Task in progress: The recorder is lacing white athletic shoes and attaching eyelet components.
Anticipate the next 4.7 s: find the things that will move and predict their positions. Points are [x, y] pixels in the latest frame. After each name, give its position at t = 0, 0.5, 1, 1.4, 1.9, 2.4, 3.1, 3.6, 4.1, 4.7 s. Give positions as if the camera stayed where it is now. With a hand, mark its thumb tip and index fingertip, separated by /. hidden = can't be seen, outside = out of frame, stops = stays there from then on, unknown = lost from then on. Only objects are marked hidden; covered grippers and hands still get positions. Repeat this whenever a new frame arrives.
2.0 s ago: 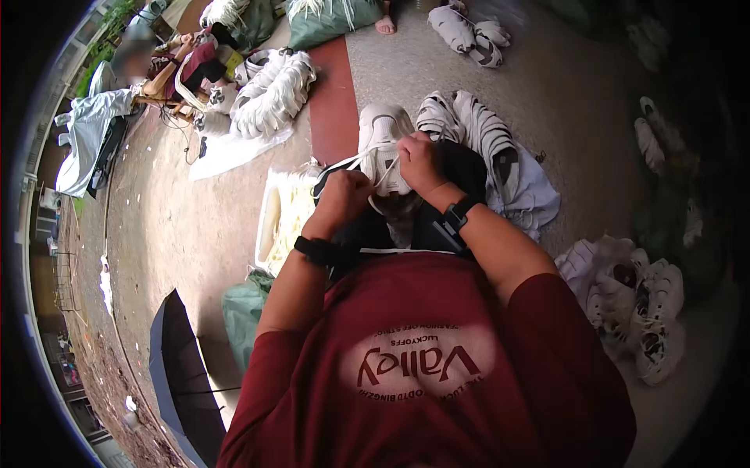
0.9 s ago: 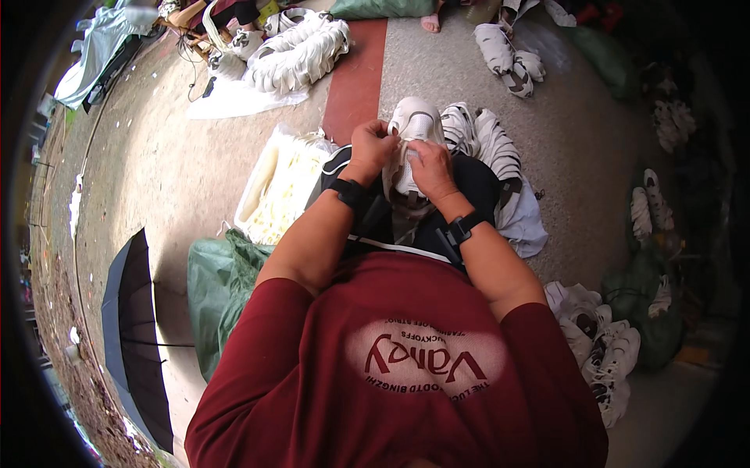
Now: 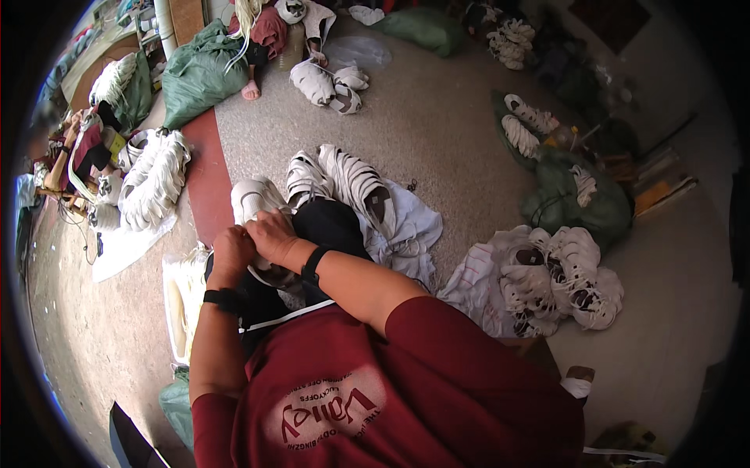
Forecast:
white athletic shoe: [259, 216] [261, 220] [262, 235] [267, 235] [266, 226] stops
white shoelace: [250, 227] [247, 231] [261, 213] [279, 224] [289, 233] [287, 236] [264, 229] stops
left hand: [248, 234]/[245, 236] [245, 246]/[247, 242] [241, 246]/[240, 247] [257, 218]/[255, 220] [273, 231]/[264, 231] [266, 230]/[263, 226] [194, 293]/[191, 288] [248, 223]/[247, 223] [251, 225]/[250, 233] [248, 227]/[244, 236]
right hand: [252, 231]/[253, 230] [248, 237]/[249, 237] [291, 168]/[293, 176] [326, 187]/[327, 203] [319, 200]/[323, 214] [320, 206]/[323, 218] [353, 201]/[354, 199] [274, 206]/[275, 206] [278, 218]/[288, 222] [277, 230]/[283, 216]

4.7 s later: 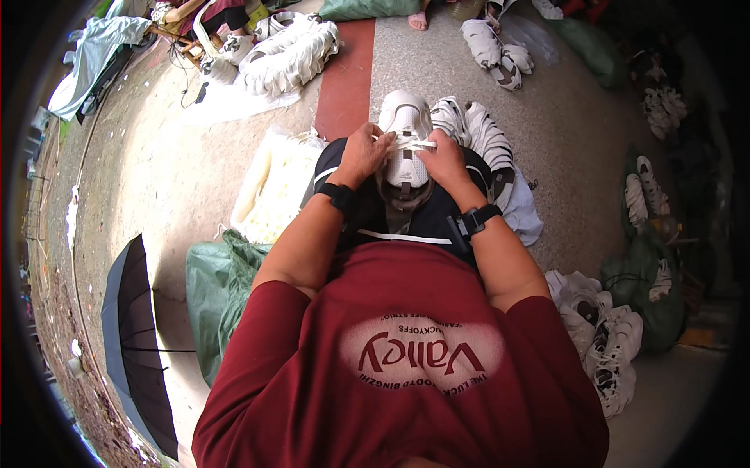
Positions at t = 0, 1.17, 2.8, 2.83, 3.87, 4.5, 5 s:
left hand: [389, 135]/[378, 141] [326, 173]/[324, 170] [230, 238]/[226, 242] [235, 233]/[231, 238] [379, 145]/[377, 148] [374, 153]/[368, 155] [404, 154]/[401, 155]
right hand: [416, 153]/[427, 144] [483, 171]/[492, 173] [572, 238]/[574, 242] [570, 236]/[573, 240] [424, 147]/[427, 153] [412, 148]/[417, 148] [413, 157]/[416, 153]

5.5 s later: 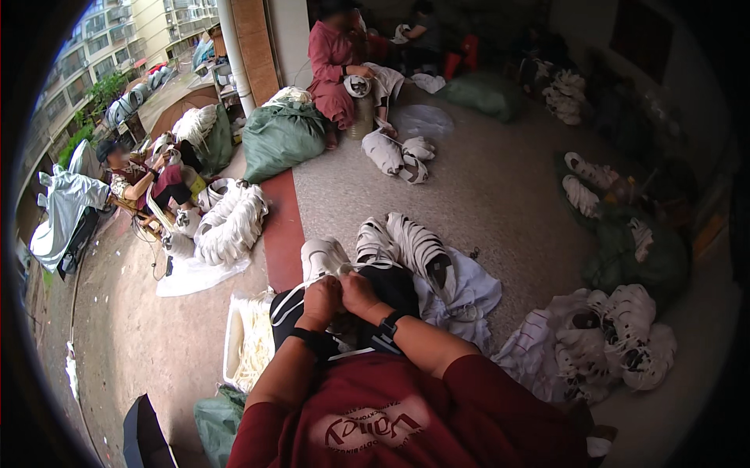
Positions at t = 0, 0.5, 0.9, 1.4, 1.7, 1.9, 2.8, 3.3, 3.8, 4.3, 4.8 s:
white shoelace: [323, 275] [320, 278] [322, 277] [322, 279] [321, 276] [316, 278] [316, 283] [294, 298] [315, 289] [323, 291] [319, 276]
left hand: [340, 285]/[336, 288] [337, 295]/[337, 289] [332, 299]/[332, 290] [341, 292]/[337, 291] [322, 309]/[319, 310] [307, 298]/[305, 300] [317, 282]/[314, 282] [327, 286]/[321, 288] [318, 295]/[319, 291] [321, 296]/[321, 294] [316, 290]/[318, 292]
right hand: [343, 285]/[342, 283] [343, 285]/[341, 281] [343, 283]/[343, 280] [346, 285]/[344, 283] [348, 281]/[350, 281] [350, 279]/[349, 276] [327, 285]/[326, 285] [336, 282]/[331, 281] [324, 291]/[324, 287] [343, 300]/[346, 299] [341, 298]/[336, 295]

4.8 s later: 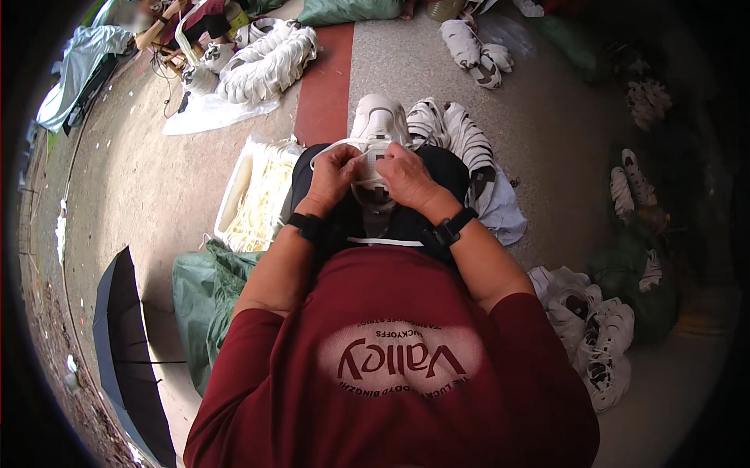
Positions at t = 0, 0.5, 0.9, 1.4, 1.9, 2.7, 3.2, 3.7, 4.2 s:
white shoelace: [368, 143] [377, 149] [381, 150] [381, 151] [382, 153] [393, 154] [368, 146] stops
left hand: [358, 158]/[359, 161] [365, 169]/[361, 167] [364, 174]/[359, 173] [361, 169]/[355, 171] [367, 164]/[364, 163] [380, 163]/[379, 159] [372, 177]/[371, 182] [354, 173]/[357, 178] [354, 173]/[358, 178]
right hand: [385, 176]/[381, 171] [396, 161]/[391, 163] [422, 152]/[416, 159] [418, 155]/[412, 162] [416, 158]/[411, 164] [421, 156]/[415, 159] [393, 159]/[395, 170] stops

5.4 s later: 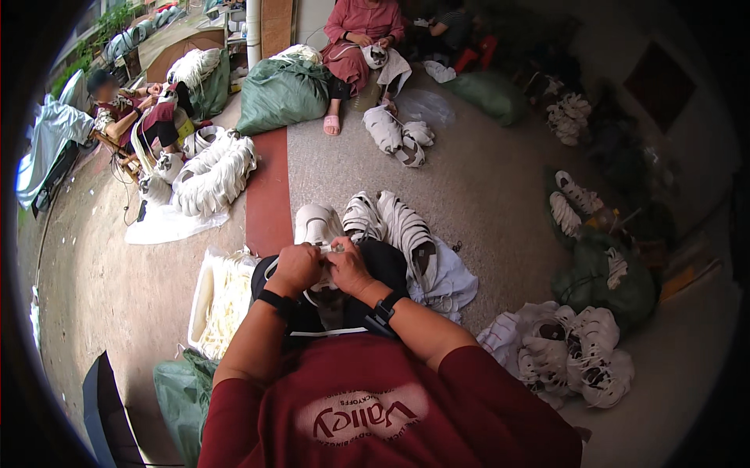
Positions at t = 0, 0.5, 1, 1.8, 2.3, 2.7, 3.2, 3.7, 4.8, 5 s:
left hand: [317, 262]/[313, 260] [306, 267]/[301, 265] [302, 241]/[304, 246] [254, 279]/[245, 272] [302, 256]/[302, 253] [308, 246]/[308, 246] [304, 254]/[306, 263] [308, 255]/[302, 262] [312, 265]/[307, 254] [307, 256]/[307, 253]
right hand: [331, 264]/[326, 260] [329, 269]/[325, 260] [335, 245]/[334, 247] [389, 251]/[391, 243] [339, 246]/[336, 244] [335, 247]/[332, 247] [328, 248]/[324, 245] [351, 235]/[355, 236] [344, 264]/[343, 247] [343, 261]/[345, 249]

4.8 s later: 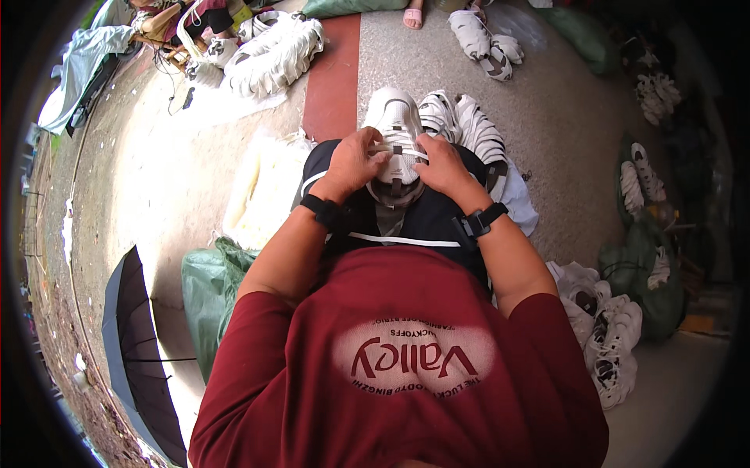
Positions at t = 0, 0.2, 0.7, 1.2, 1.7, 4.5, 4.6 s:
left hand: [381, 157]/[377, 144] [377, 145]/[378, 141] [377, 168]/[375, 157] [385, 151]/[389, 144] [385, 144]/[383, 144] [371, 152]/[365, 157] [368, 144]/[364, 151]
right hand: [417, 163]/[420, 143] [417, 159]/[422, 146] [414, 154]/[425, 158] [414, 147]/[421, 146] [414, 148]/[417, 146] [420, 144]/[423, 149] [419, 141]/[422, 146]

